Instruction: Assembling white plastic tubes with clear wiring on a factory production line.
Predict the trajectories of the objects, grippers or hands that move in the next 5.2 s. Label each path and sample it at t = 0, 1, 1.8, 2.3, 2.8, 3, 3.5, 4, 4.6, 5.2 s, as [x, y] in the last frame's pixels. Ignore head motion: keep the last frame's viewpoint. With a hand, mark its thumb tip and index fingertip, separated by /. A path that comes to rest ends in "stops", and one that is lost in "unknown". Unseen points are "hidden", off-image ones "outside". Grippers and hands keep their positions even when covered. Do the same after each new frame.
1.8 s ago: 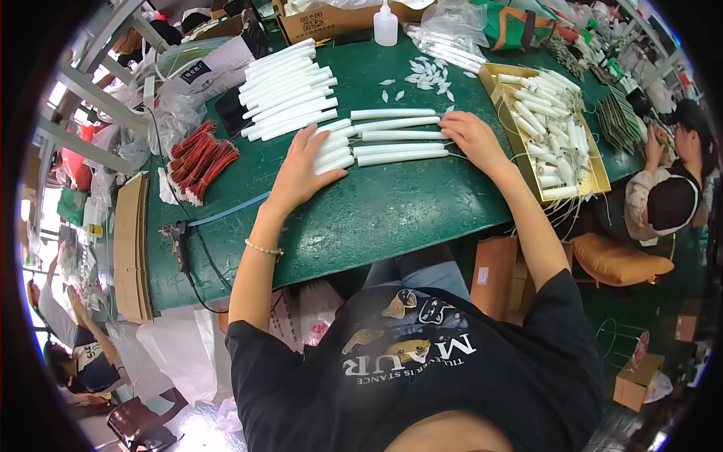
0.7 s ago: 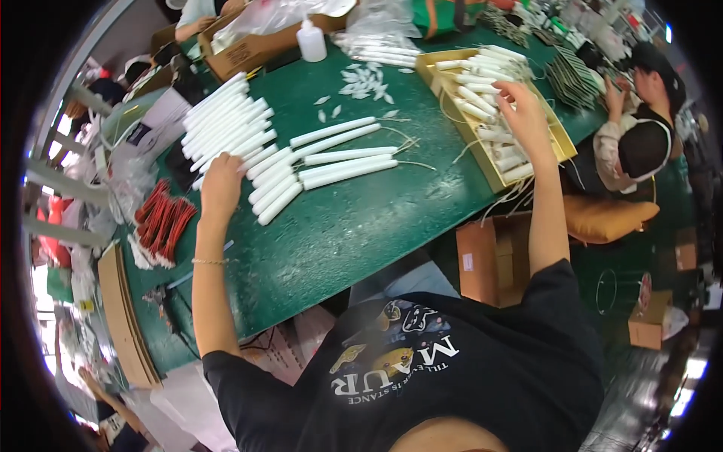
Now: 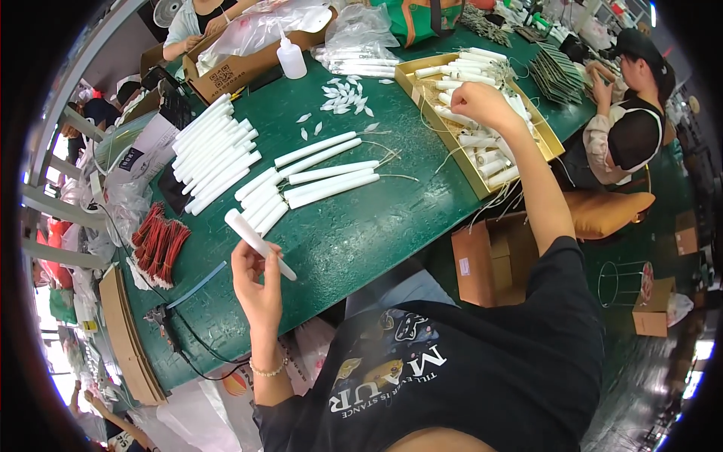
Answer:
long white tapered tube: [260, 244] [273, 263] [274, 262] [275, 262] [273, 231] [336, 201] [326, 224] [268, 229] [290, 275] [315, 270]
short white tube with wires: hidden [507, 146] [492, 161] [579, 66] [514, 58] [417, 108] [374, 194] hidden hidden hidden
left hand: [269, 251]/[256, 235] [276, 262]/[270, 249] [277, 261]/[271, 247] [278, 262]/[272, 248] [306, 237]/[302, 223] [343, 222]/[339, 201] [334, 243]/[340, 242] [283, 246]/[287, 249] [305, 283]/[314, 265] [311, 287]/[327, 269]
right hand: [457, 107]/[460, 106] [518, 151]/[523, 144] [497, 166]/[493, 153] [593, 70]/[585, 56] [540, 67]/[517, 35] [430, 115]/[407, 92] [349, 236]/[334, 187] [379, 176]/[368, 166] [387, 177]/[370, 170] [374, 142]/[353, 122]

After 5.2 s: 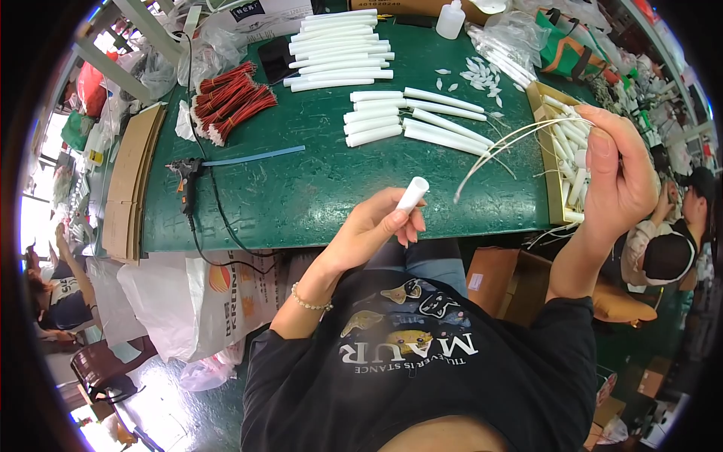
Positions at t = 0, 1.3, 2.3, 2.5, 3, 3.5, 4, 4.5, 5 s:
long white tapered tube: [411, 197] [422, 211] [370, 129] [407, 116] [445, 152] [459, 153] stops
short white tube with wires: hidden hidden [416, 163] [364, 157] [379, 153] [385, 142] stops
short white tube with wires: hidden hidden hidden hidden [580, 172] [651, 179] [625, 147] [464, 214] [500, 195]
left hand: [405, 209]/[420, 202] [410, 214]/[416, 206] [272, 88]/[303, 74] outside [508, 176]/[520, 171] [414, 159]/[437, 155] [459, 171]/[467, 163] [453, 147]/[460, 155] [382, 99]/[397, 102]
right hand: [588, 123]/[590, 104] [455, 207]/[444, 187] [422, 153]/[416, 147] [417, 153]/[418, 127] [578, 167]/[588, 173] [663, 179]/[660, 177] [647, 181]/[641, 161] [477, 195]/[470, 172] [476, 179]/[471, 174]

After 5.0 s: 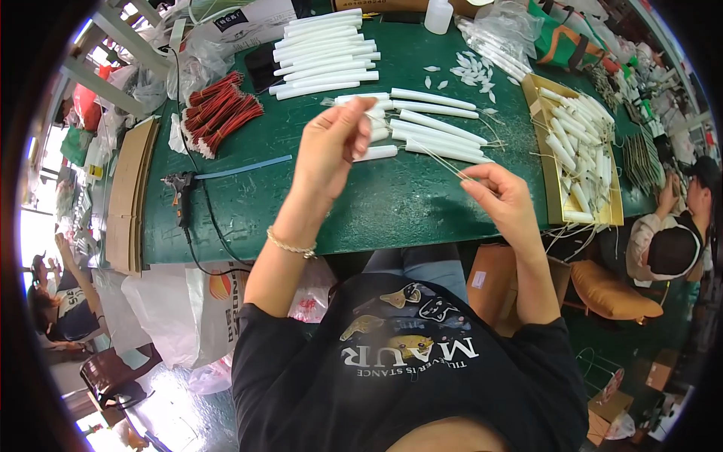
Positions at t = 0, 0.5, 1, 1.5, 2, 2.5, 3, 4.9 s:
short white tube with wires: [493, 198] [511, 208] [515, 197] [504, 206] [504, 206] [513, 206] [510, 208] [517, 207]
long white tapered tube: [328, 79] [332, 76] [364, 62] [348, 129] [348, 129] [356, 131] [357, 131] [365, 142]
left hand: [363, 104]/[380, 106] [362, 80]/[364, 68] [365, 73]/[366, 59] [355, 134]/[352, 111] [356, 136]/[354, 115] [359, 141]/[357, 119] [359, 140]/[357, 120] [357, 153]/[367, 131]
right hand: [467, 181]/[462, 176] [509, 155]/[503, 158] [537, 142]/[527, 140] [527, 157]/[516, 153] [527, 156]/[517, 151] [542, 159]/[531, 152] [527, 160]/[517, 154] [541, 165]/[532, 158]

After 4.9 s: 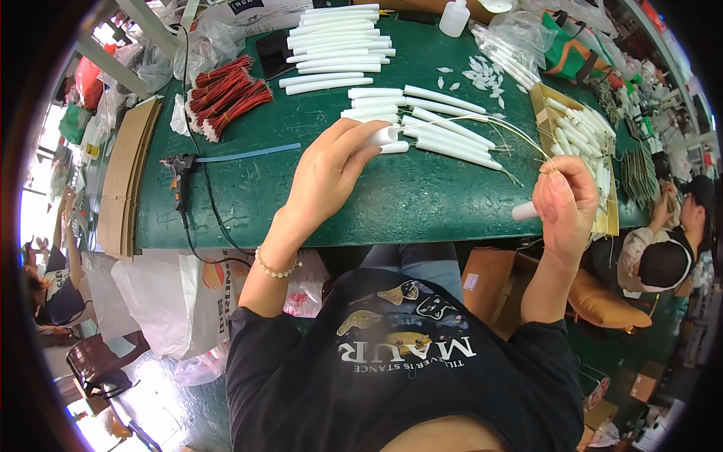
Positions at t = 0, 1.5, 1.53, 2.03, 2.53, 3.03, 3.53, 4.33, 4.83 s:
short white tube with wires: [526, 210] hidden hidden hidden hidden hidden [431, 220] [366, 187] [368, 178]
long white tapered tube: [378, 137] [384, 193] [383, 192] [382, 189] [382, 191] [392, 198] [399, 131] [431, 175] [436, 171]
left hand: [370, 147]/[382, 126] [420, 200]/[417, 185] [421, 201]/[418, 185] [425, 198]/[421, 183] [426, 203]/[423, 186] [432, 218]/[437, 190] [339, 82]/[360, 71] [488, 192]/[492, 183] [370, 188]/[386, 163]
right hand: [552, 172]/[544, 164] [463, 193]/[458, 184] [463, 194]/[458, 184] [460, 199]/[451, 169] [460, 206]/[449, 168] [439, 220]/[437, 179] [445, 167]/[430, 162] [483, 209]/[476, 208] [463, 187]/[467, 170]

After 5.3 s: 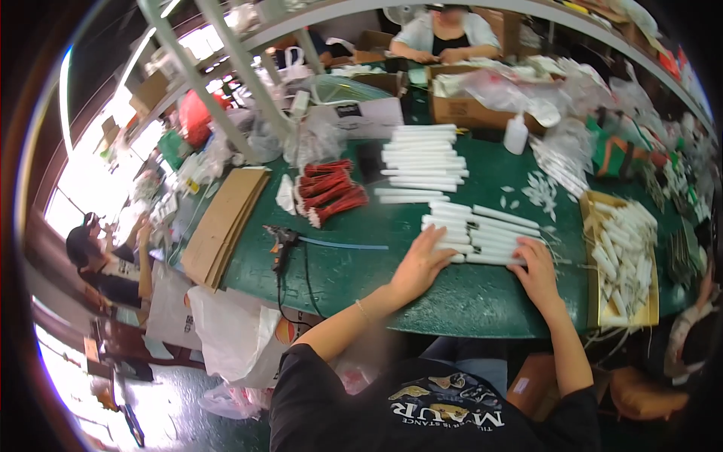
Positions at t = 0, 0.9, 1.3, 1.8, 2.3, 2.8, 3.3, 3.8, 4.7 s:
short white tube with wires: hidden [608, 245] [645, 222] [638, 220] [658, 198] [569, 288] [490, 336] [509, 336] [507, 335]
left hand: [440, 259]/[449, 247] [434, 259]/[437, 241] [436, 257]/[439, 239] [435, 257]/[440, 239] [451, 258]/[457, 243] [500, 273]/[516, 282] [511, 294]/[519, 300] [499, 293]/[514, 292] [452, 243]/[460, 254]
right hand: [513, 264]/[517, 251] [599, 250]/[602, 246] [639, 223]/[641, 215] [634, 218]/[637, 207] [668, 176]/[659, 166] [579, 282]/[572, 269] [506, 307]/[500, 291] [503, 297]/[500, 299] [498, 299]/[494, 305]

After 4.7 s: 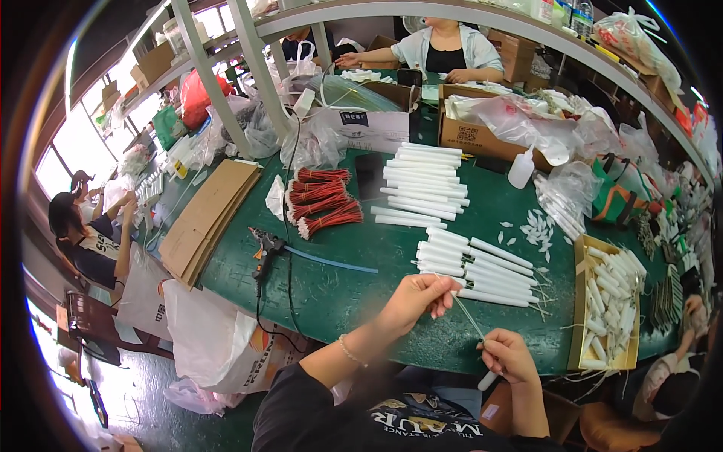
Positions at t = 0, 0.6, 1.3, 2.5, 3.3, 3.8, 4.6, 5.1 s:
short white tube with wires: [490, 377] [492, 373] hidden hidden [510, 383] [508, 382] [490, 360] [477, 367]
long white tapered tube: [410, 223] [410, 223] [410, 223] [415, 222] [408, 260] [419, 260] [441, 261] [441, 256]
left hand: [452, 282]/[457, 293] [431, 258]/[446, 258] [421, 266]/[438, 270] [415, 226]/[418, 214] [403, 251]/[409, 248] unknown

